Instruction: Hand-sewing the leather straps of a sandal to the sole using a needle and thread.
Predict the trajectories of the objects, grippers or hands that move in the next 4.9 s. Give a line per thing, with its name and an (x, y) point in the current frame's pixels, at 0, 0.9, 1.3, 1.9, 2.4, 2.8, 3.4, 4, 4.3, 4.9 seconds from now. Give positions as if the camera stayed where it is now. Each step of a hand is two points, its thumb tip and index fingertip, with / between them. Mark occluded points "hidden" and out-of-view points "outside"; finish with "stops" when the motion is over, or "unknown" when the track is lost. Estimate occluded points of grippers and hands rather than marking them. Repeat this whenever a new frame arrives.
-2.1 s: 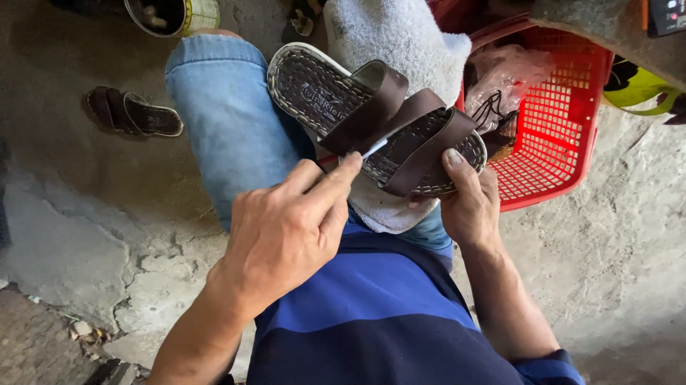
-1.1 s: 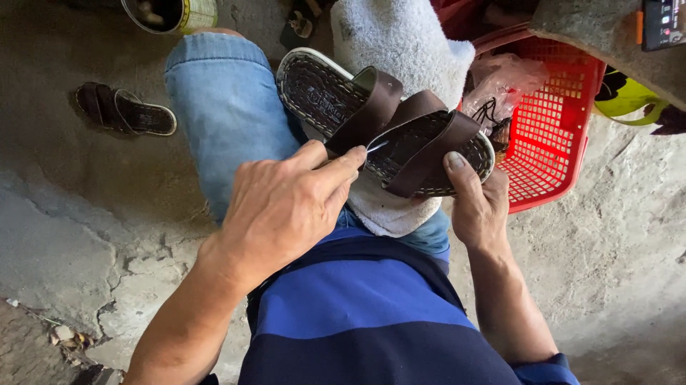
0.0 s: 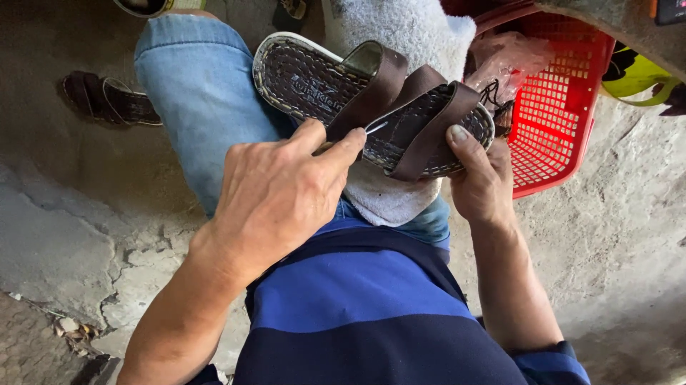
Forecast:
brown leather strap sandal: (373, 109) (360, 145) (356, 154) (333, 151) (323, 145) (326, 142) (321, 140) (265, 183) (299, 155) (311, 145)
sewing awl: (362, 134) (330, 164) (344, 167) (320, 149) (311, 150) (313, 147) (244, 188) (247, 196) (243, 194) (260, 195)
left hand: (345, 154)/(359, 123) (314, 187)/(335, 155) (334, 186)/(346, 167) (313, 178)/(315, 163) (306, 168)/(305, 173) (317, 169)/(306, 170) (276, 192)/(239, 201) (261, 196)/(246, 203) (256, 206)/(246, 200) (270, 206)/(262, 204)
right hand: (460, 136)/(444, 132) (384, 211)/(387, 190) (380, 216)/(382, 199) (495, 160)/(506, 143) (376, 199)/(368, 190) (366, 176)/(355, 142) (363, 186)/(348, 173) (285, 237)/(276, 222) (308, 181)/(297, 161) (304, 169)/(315, 164)

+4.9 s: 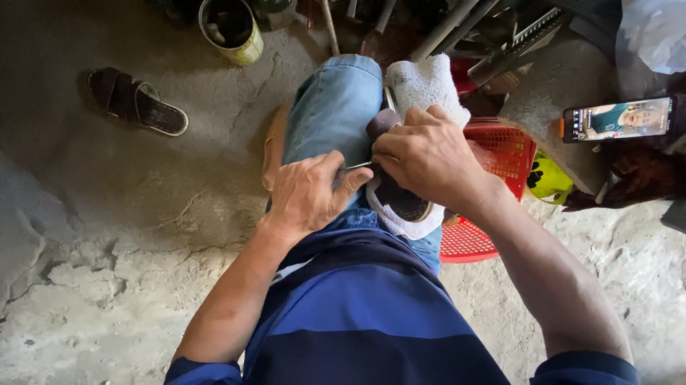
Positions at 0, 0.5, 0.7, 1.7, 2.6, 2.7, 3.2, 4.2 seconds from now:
brown leather strap sandal: (392, 144) (398, 145) (398, 146) (420, 154) (423, 142) (425, 142) (434, 148) (402, 157)
sewing awl: (347, 169) (365, 163) (360, 160) (391, 191) (414, 153) (416, 156) (387, 182) hidden
left hand: (367, 172)/(333, 184) (400, 182)/(381, 159) (395, 160)/(388, 153) (384, 195)/(392, 182) (406, 154)/(418, 134) (410, 156)/(417, 140) (406, 192)/(394, 201) (299, 166)/(284, 137)
right hand: (381, 160)/(391, 158) (390, 154)/(399, 154) (393, 148)/(403, 151) (446, 176)/(448, 140) (478, 172)/(462, 164) (479, 172)/(464, 163) (456, 175)/(451, 151) (507, 222)/(486, 213)

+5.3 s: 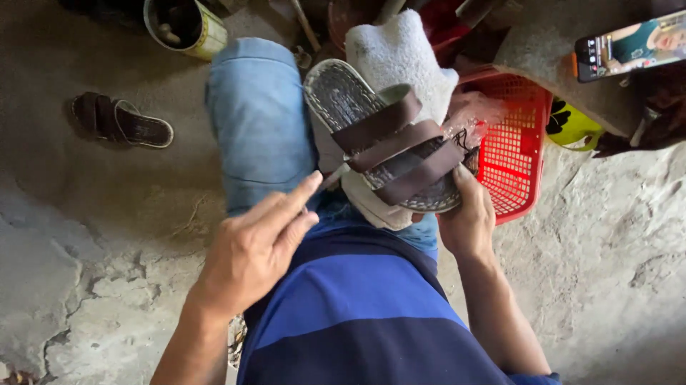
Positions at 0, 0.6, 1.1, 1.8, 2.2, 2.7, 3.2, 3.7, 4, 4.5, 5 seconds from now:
brown leather strap sandal: (386, 139) (389, 133) (392, 133) (389, 133) (389, 131) (382, 147) (375, 148) (346, 148) (345, 149) (346, 153) (341, 154)
sewing awl: (327, 182) (386, 145) (392, 159) (388, 154) (385, 155) (368, 176) (367, 178) (323, 166) (326, 164) (330, 169) (266, 192)
left hand: (317, 213)/(323, 178) (366, 169)/(383, 142) (372, 185)/(390, 158) (370, 183)/(385, 152) (367, 183)/(380, 152) (350, 182)/(369, 174) (360, 186)/(372, 183) (322, 180)/(323, 174) (322, 174)/(321, 180) (333, 175)/(321, 184) (296, 199)/(258, 205)
right hand: (458, 174)/(429, 174) (459, 164)/(434, 157) (443, 168)/(435, 164) (436, 171)/(429, 166) (432, 173)/(427, 166) (392, 199)/(400, 181) (389, 198)/(399, 171) (422, 195)/(433, 173) (398, 168)/(401, 151) (379, 178)/(374, 158) (387, 184)/(382, 167)

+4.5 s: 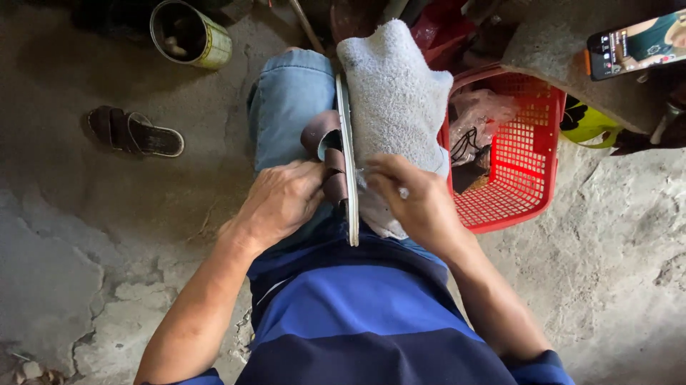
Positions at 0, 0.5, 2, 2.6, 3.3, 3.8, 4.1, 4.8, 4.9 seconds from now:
brown leather strap sandal: (339, 160) (333, 162) (346, 192) (346, 199) (352, 170) (375, 158) (373, 154) (363, 161) (345, 165)
sewing awl: (325, 176) (265, 202) (270, 204) (297, 203) (297, 199) (371, 211) (363, 192) (292, 230) (236, 243)
left hand: (327, 183)/(316, 191) (293, 207)/(258, 214) (298, 203)/(297, 182) (325, 203)/(316, 174) (323, 194)/(311, 202) (356, 216)/(366, 192) (350, 197)/(360, 157) (316, 228)/(315, 236) (271, 242)/(269, 254)
right hand: (372, 184)/(366, 165) (380, 189)/(375, 173) (310, 175)/(309, 167) (314, 175)/(317, 167) (382, 209)/(384, 170) (417, 189)/(427, 209) (422, 184)/(425, 204) (402, 202)/(405, 213) (403, 199)/(408, 211)

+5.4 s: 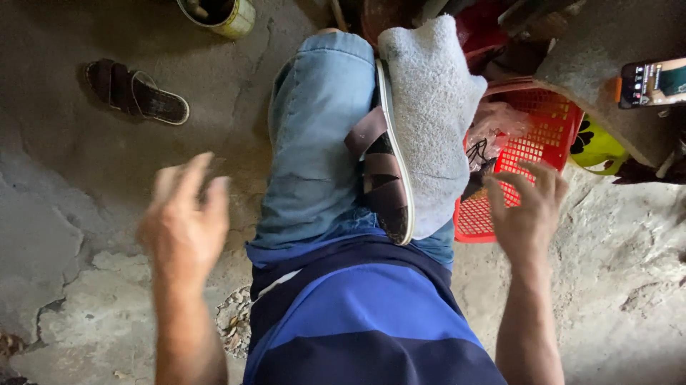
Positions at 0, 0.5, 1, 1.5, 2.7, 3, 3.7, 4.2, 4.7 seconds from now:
brown leather strap sandal: (386, 158) (386, 158) (406, 150) (419, 149) (416, 132) (418, 133) (422, 132) (409, 144) (403, 144)
sewing awl: (310, 211) (353, 202) (388, 210) (398, 209) (415, 170) (416, 169) (407, 165) (379, 187) (357, 183)
left hand: (230, 186)/(220, 165) (361, 204)/(370, 196) (393, 198)/(400, 206) (399, 198)/(398, 213) (384, 196)/(411, 167) (388, 193)/(413, 164) (384, 190)/(406, 165) (368, 188)/(379, 187) (363, 187)/(363, 191)
right hand: (489, 178)/(496, 184) (453, 188)/(442, 193) (432, 236)/(441, 219) (439, 246)/(455, 259) (460, 183)/(447, 179) (460, 185)/(443, 177) (444, 188)/(439, 196) (406, 208)/(416, 201) (397, 219)/(410, 189)

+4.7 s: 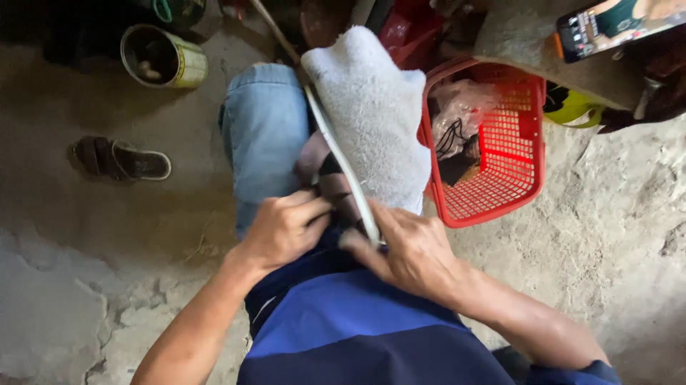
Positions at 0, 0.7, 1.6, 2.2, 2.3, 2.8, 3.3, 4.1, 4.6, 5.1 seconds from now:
brown leather strap sandal: (336, 169) (318, 181) (319, 187) (319, 187) (319, 187) (334, 180) (338, 182) (320, 178) (355, 162) (358, 163)
sewing awl: (322, 207) (306, 200) (257, 213) (267, 222) (266, 224) (268, 223) (275, 220) (298, 228) (358, 217) (355, 207)
left hand: (327, 210)/(329, 214) (307, 211)/(303, 210) (285, 223)/(250, 228) (287, 225)/(263, 235) (287, 226)/(261, 238) (279, 222)/(269, 239) (304, 212)/(303, 204) (304, 229)/(312, 220) (345, 217)/(353, 192) (339, 204)/(340, 202)
right hand: (360, 236)/(368, 204) (372, 227)/(361, 224) (365, 210)/(361, 190) (344, 204)/(334, 181) (314, 209)/(303, 188) (308, 203)/(307, 197) (310, 200)/(310, 194) (332, 278)/(351, 246) (398, 208)/(403, 215) (402, 205)/(404, 215)

